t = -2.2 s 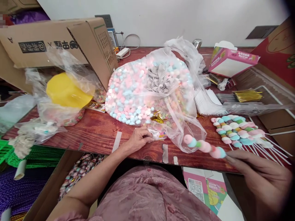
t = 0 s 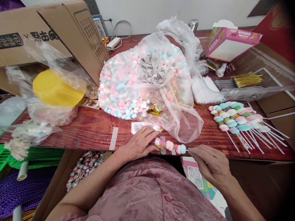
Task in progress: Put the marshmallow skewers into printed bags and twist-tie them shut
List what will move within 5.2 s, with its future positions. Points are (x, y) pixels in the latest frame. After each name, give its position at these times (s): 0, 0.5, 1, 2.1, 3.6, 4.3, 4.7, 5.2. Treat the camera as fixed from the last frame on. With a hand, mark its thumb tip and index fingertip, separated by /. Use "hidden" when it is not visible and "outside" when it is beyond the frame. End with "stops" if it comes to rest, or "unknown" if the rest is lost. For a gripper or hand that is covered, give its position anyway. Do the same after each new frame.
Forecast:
pastel marshmallow skewer with blue ends: (170, 146) (165, 149) (164, 149) (167, 149) (170, 151) (170, 152) (171, 151) (172, 149)
clear printed candy bag: (158, 144) (156, 147) (158, 146) hidden (167, 152) (168, 153) (167, 152) (169, 151)
left hand: (158, 148)/(160, 135) (157, 147)/(153, 147) (160, 149)/(156, 147) unknown
right hand: (196, 154)/(188, 152) (192, 158)/(184, 156) (189, 165)/(180, 160) (180, 149)/(179, 153) (194, 148)/(186, 150) (190, 155)/(184, 157) (193, 151)/(187, 154) (188, 146)/(186, 150)

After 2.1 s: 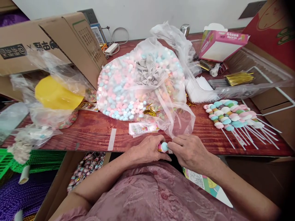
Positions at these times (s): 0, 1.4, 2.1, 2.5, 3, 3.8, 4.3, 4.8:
pastel marshmallow skewer with blue ends: (162, 147) (165, 149) (166, 150) (166, 149) (167, 147) (169, 151) (169, 149) (172, 151)
clear printed candy bag: hidden (162, 150) (163, 152) (163, 150) (164, 149) (166, 152) (165, 150) (168, 152)
right hand: (174, 146)/(173, 151) (186, 144)/(179, 147) (184, 152)/(179, 155) (187, 148)/(182, 151) (182, 144)/(180, 148) (186, 149)/(183, 154) (196, 146)/(186, 146) (199, 150)/(188, 150)

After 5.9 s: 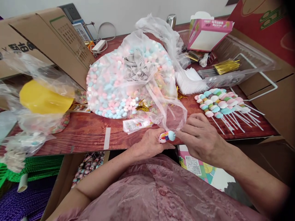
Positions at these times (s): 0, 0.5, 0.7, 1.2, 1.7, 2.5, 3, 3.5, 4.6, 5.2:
pastel marshmallow skewer with blue ends: (165, 137) (166, 136) (167, 139) (164, 142) (167, 143) (169, 151) (169, 148) (156, 141) (170, 137) (157, 140)
clear printed candy bag: (164, 138) (164, 137) (165, 140) (163, 143) (166, 144) (169, 151) (169, 148) (156, 143) (169, 134) (157, 137)
left hand: (175, 148)/(170, 142) (174, 147)/(167, 141) (174, 151)/(167, 143) (177, 150)/(169, 148) (178, 158)/(171, 148) (178, 165)/(177, 162) (184, 154)/(183, 159) (166, 126)/(167, 135) unknown
right hand: (183, 135)/(177, 140) (181, 133)/(176, 136) (180, 137)/(178, 141) (176, 141)/(175, 144) (180, 142)/(182, 147) (177, 153)/(176, 156) (181, 149)/(173, 147) (172, 141)/(171, 125) (168, 133)/(167, 131) (163, 134)/(157, 135)

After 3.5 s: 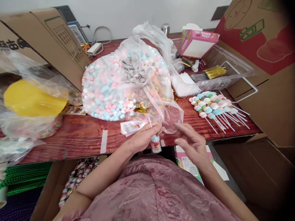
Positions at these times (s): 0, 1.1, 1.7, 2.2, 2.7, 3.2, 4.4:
pastel marshmallow skewer with blue ends: (155, 141) (168, 137) (157, 140) (131, 145) (139, 136) (124, 149) (133, 148)
clear printed candy bag: (156, 143) (167, 134) (157, 137) (131, 145) (140, 136) (124, 149) (133, 148)
right hand: (171, 140)/(170, 125) (167, 133)/(166, 131) (162, 133)/(156, 135) (148, 133)/(136, 130) (147, 131)/(145, 135) (144, 138)/(134, 137) (149, 136)/(149, 140)

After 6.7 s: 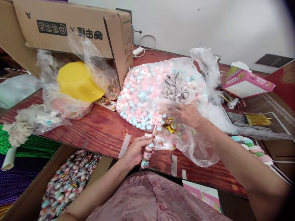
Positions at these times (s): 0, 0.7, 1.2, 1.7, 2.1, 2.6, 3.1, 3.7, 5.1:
pastel marshmallow skewer with blue ends: (147, 154) (172, 167) (174, 176) (171, 172) (170, 168) (167, 171) (174, 170) (164, 185) (158, 201)
clear printed candy bag: (147, 154) (172, 167) (174, 176) (171, 172) (170, 168) (167, 171) (174, 170) (164, 185) (158, 201)
gold twist tie: hidden (185, 152) (189, 161) (191, 156) (173, 154) (171, 155) (178, 159) (179, 179) (179, 219)
left hand: (153, 141)/(152, 143) (185, 159)/(182, 156) (188, 169)/(184, 167) (185, 162)/(179, 161) (181, 161)/(178, 163) (177, 162)/(175, 165) (184, 165)/(182, 167) (185, 190)/(179, 188) outside/(183, 199)
right hand: (177, 113)/(175, 114) (190, 154)/(185, 150) (192, 164)/(186, 163) (198, 165)/(194, 164) (180, 166)/(174, 155) (177, 162)/(170, 153) (182, 167)/(181, 169) (191, 190)/(184, 193) (186, 214)/(173, 213)

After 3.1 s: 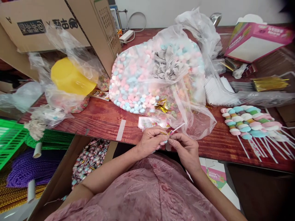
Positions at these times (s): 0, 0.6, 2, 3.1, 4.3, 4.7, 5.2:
pastel marshmallow skewer with blue ends: (162, 142) (152, 155) (146, 167) (143, 158) (164, 143) (156, 124) (151, 136)
clear printed candy bag: (162, 142) (152, 155) (146, 167) (143, 158) (164, 143) (156, 124) (152, 136)
gold twist tie: (166, 134) (166, 149) (164, 180) (158, 169) (163, 120) (158, 118) (156, 137)
left hand: (170, 137)/(169, 140) (170, 158)/(167, 157) (155, 187)/(169, 165) (152, 175)/(173, 156) (167, 125)/(159, 96) (160, 130)/(163, 125) (144, 136)/(152, 134)
right hand: (170, 140)/(170, 142) (175, 156)/(170, 160) (172, 177)/(161, 177) (162, 166)/(158, 169) (169, 121)/(163, 123) (163, 121)/(160, 125) (151, 140)/(154, 140)

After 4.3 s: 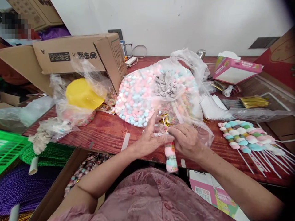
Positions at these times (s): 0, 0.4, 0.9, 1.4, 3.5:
pastel marshmallow skewer with blue ends: (170, 155) (161, 137) (156, 148) hidden hidden
clear printed candy bag: (170, 155) (161, 137) (158, 148) hidden hidden
gold twist tie: (168, 133) (163, 131) (162, 149) hidden hidden
pastel marshmallow skewer with pink and green pieces: (255, 134) (255, 134) (255, 134) (255, 134) (201, 140)
left hand: (172, 137)/(164, 112) (165, 142)/(168, 138) (150, 149)/(157, 146) (109, 157)/(108, 157) (156, 139)/(155, 142)
right hand: (173, 134)/(168, 136) (168, 134)/(165, 137) (157, 152)/(160, 153) (176, 150)/(176, 149) (223, 153)/(222, 150)

